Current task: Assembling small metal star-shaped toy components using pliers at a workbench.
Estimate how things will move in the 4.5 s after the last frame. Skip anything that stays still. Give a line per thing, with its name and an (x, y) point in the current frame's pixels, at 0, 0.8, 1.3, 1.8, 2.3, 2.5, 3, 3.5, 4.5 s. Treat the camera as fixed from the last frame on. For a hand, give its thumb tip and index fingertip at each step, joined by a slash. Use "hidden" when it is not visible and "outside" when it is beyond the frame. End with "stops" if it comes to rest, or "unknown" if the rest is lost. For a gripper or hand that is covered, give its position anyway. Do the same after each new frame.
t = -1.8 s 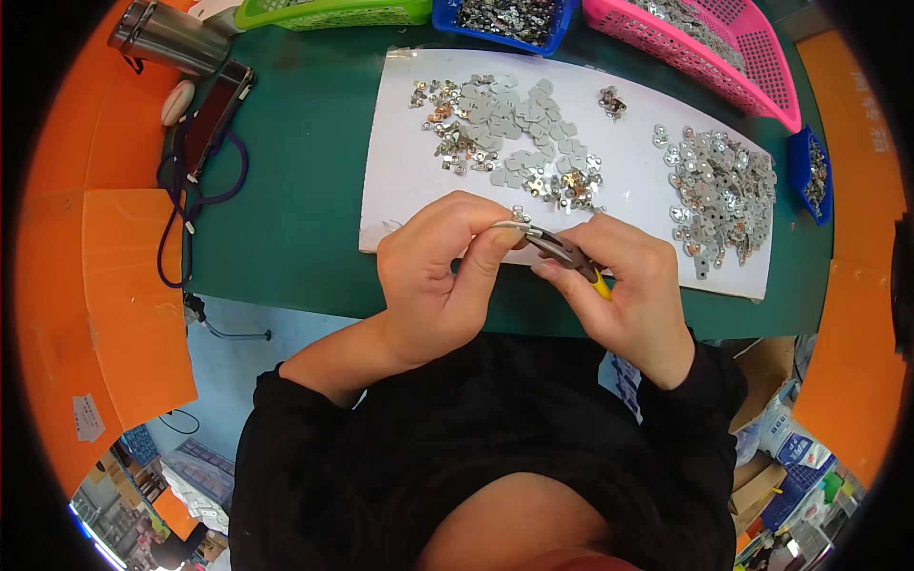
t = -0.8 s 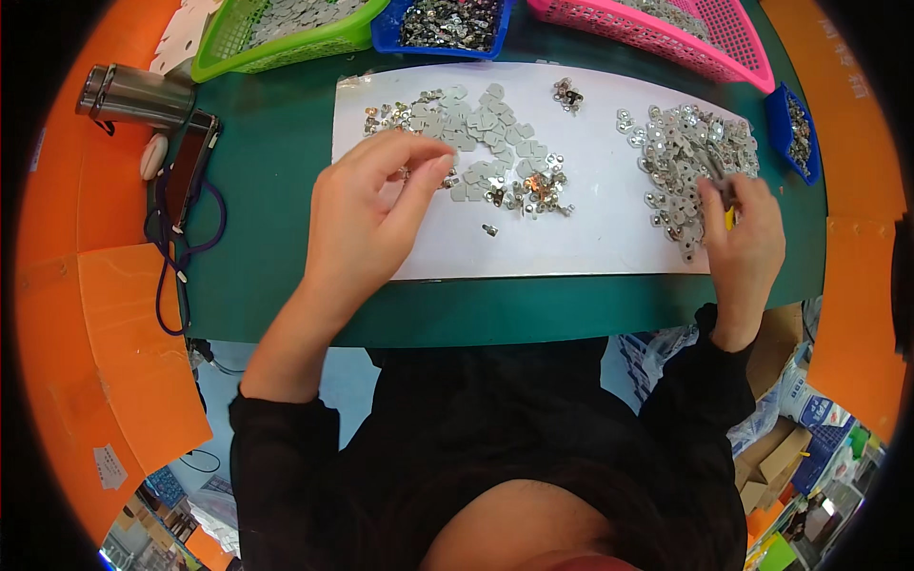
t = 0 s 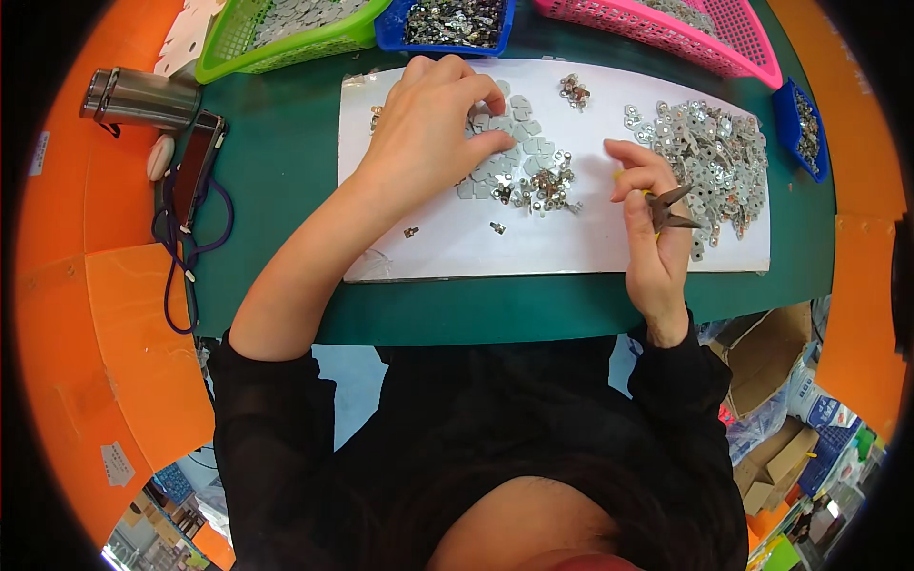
yellow-handled needle-nose pliers: (658, 210) (599, 211) (605, 255) (606, 258) (605, 266) (642, 204) (615, 208) (605, 233) (568, 202)
small flat grey plate: hidden (477, 118) (530, 211) (532, 266) (440, 256) (434, 243) (504, 234) (549, 241) (456, 207)
left hand: (498, 135)/(489, 112) (463, 119)/(479, 105) (507, 207)/(513, 169) (500, 249)/(509, 234) (430, 255)/(429, 230) (422, 241)/(418, 222) (496, 235)/(485, 221) (535, 239)/(533, 227) (438, 204)/(434, 195)
right hand: (632, 189)/(618, 190) (601, 213)/(597, 192) (560, 226)/(563, 199) (552, 268)/(555, 247) (576, 238)/(577, 223) (623, 192)/(621, 174) (611, 207)/(602, 187) (572, 215)/(570, 207) (565, 209)/(557, 185)

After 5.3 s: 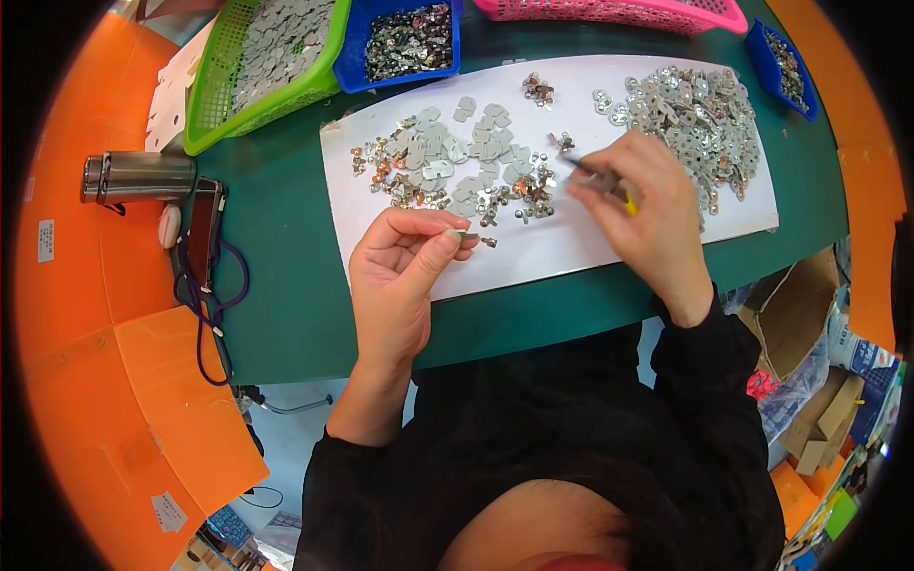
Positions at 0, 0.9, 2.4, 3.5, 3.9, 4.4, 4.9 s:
yellow-handled needle-nose pliers: (610, 183) (602, 208) (583, 314) (571, 254) (554, 256) (547, 264) (564, 235)
small flat grey plate: (464, 236) (482, 242) (517, 279) (500, 268) (504, 264) (494, 257) (476, 257)
small shiny metal clip: hidden hidden (521, 268) (494, 255) (496, 254) (493, 245) hidden
left hand: (447, 236)/(439, 231) (468, 248)/(459, 237) (504, 270)/(501, 266) (463, 269)/(472, 251) (476, 270)/(473, 250) (484, 260)/(489, 253) (448, 241)/(447, 266)
right hand: (583, 187)/(589, 169) (589, 211)/(581, 189) (549, 279)/(547, 254) (530, 291)/(554, 231) (517, 279)/(538, 238) (511, 289)/(539, 263) (531, 257)/(568, 219)

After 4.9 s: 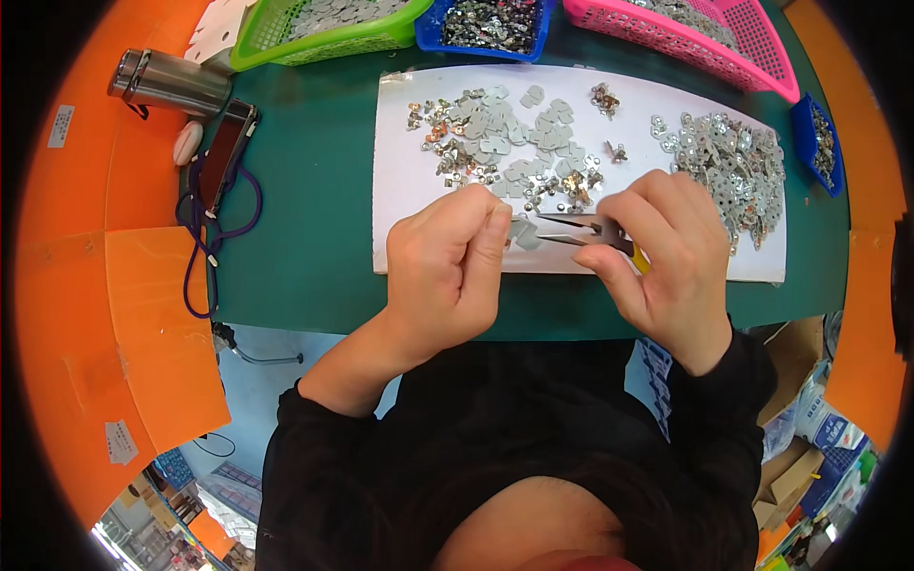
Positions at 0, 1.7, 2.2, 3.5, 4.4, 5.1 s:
yellow-handled needle-nose pliers: (610, 234) (597, 256) (607, 259) (584, 256) (573, 281) (655, 285)
small flat grey plate: (523, 234) (525, 268) (528, 279) (518, 272) (423, 265) (556, 244)
left hand: (499, 211)/(492, 237) (507, 252)/(507, 257) (502, 266)/(506, 266) (510, 244)/(502, 253) (424, 270)/(424, 275) (522, 213)/(543, 249)
right hand: (577, 247)/(615, 220) (579, 279)/(617, 251) (588, 284)/(623, 256) (568, 274)/(607, 267) (575, 286)/(558, 245) (570, 248)/(590, 239)

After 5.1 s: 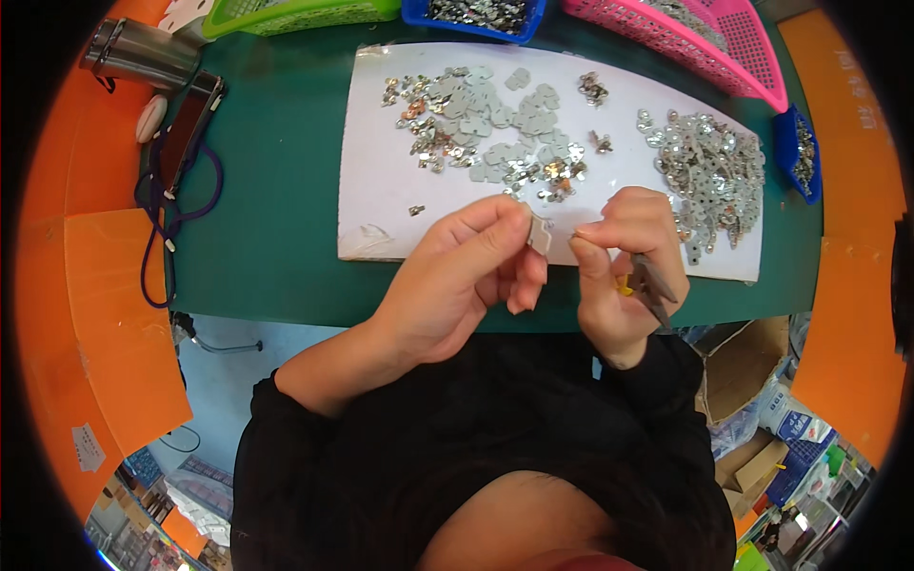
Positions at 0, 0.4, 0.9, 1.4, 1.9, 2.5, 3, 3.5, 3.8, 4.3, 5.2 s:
yellow-handled needle-nose pliers: (640, 281) (637, 290) (612, 219) (606, 263) (595, 247) (591, 243) (595, 244) (583, 247) (580, 270) (562, 263) (559, 244)
small flat grey plate: (538, 234) (563, 243) (541, 222) (522, 251) (518, 255) (511, 260) (514, 264) (509, 256) (491, 214) (501, 234) (503, 221)
small shiny metal clip: hidden (571, 235) (553, 224) (536, 243) (532, 252) (523, 249) (526, 253) (520, 250) (504, 218) (514, 240) (517, 226)
left hand: (505, 200)/(524, 239) (538, 214)/(560, 245) (535, 231)/(541, 221) (516, 249)/(523, 225) (515, 257)/(520, 235) (509, 255)/(502, 239) (511, 257)/(504, 238) (507, 248)/(510, 234) (482, 219)/(483, 218) (494, 235)/(495, 235) (497, 222)/(496, 222)
right hand: (551, 239)/(576, 231) (552, 236)/(577, 231) (565, 219)/(552, 216) (567, 237)/(578, 197) (582, 211)/(585, 180) (592, 210)/(584, 182) (579, 212)/(586, 186) (584, 219)/(574, 194) (559, 281)/(559, 300) (552, 279)/(569, 325) (542, 255)/(557, 248)

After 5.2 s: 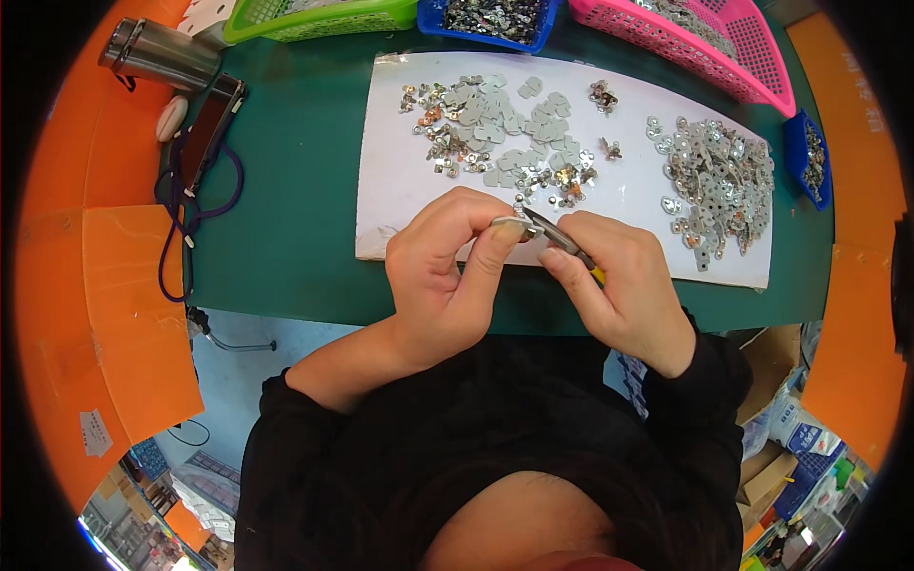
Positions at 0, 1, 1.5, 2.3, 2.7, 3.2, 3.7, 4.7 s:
yellow-handled needle-nose pliers: (568, 247) (577, 241) (751, 191) (698, 184) (709, 184) (636, 151) (679, 214) (620, 173)
left hand: (508, 224)/(507, 224) (515, 216)/(519, 211) (453, 184)/(461, 175) (631, 16)/(623, 6) (539, 136)/(546, 118) (555, 132)/(558, 120) (612, 131)/(613, 122) (519, 108)/(534, 98)
right hand: (552, 257)/(567, 251) (556, 243)/(582, 245) (746, 186)/(753, 196) (699, 181)/(667, 176) (706, 182)/(676, 172) (639, 150)/(641, 129) (663, 191)/(668, 184) (624, 135)/(637, 120)

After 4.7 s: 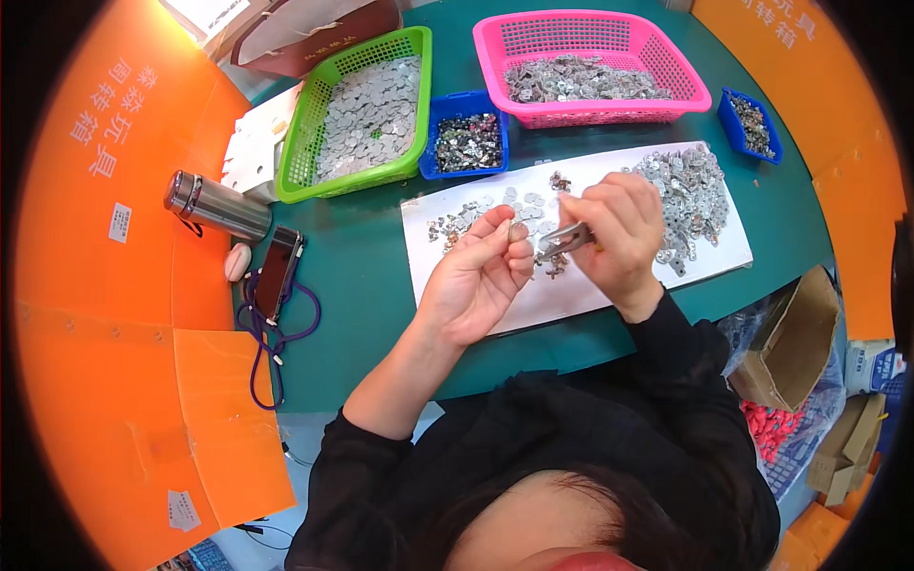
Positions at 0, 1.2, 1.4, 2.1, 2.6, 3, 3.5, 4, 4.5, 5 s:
yellow-handled needle-nose pliers: (574, 236) (600, 219) (609, 198) (614, 183) (605, 190) (603, 200) (599, 179) (592, 168) (602, 176) (597, 180)
small copper and silver clip: hidden hidden hidden (555, 183) (572, 197) hidden hidden hidden hidden hidden
small tangled metal clips: hidden hidden hidden hidden hidden hidden (543, 168) (563, 169) (572, 173) (569, 179)
left hand: (500, 220)/(508, 209) (558, 189)/(554, 185) (556, 198)/(553, 189) (552, 171)/(556, 170) (560, 191)/(568, 187) (567, 214)/(568, 207) (543, 171)/(542, 162) (560, 173)/(559, 158) (556, 179)/(551, 156) (557, 183)/(557, 170)
right hand: (571, 209)/(569, 198) (609, 224)/(599, 211) (615, 207)/(607, 190) (616, 193)/(617, 175) (587, 194)/(593, 187) (606, 205)/(608, 194) (590, 185)/(595, 172) (576, 172)/(581, 165) (588, 183)/(593, 176) (581, 189)/(586, 182)

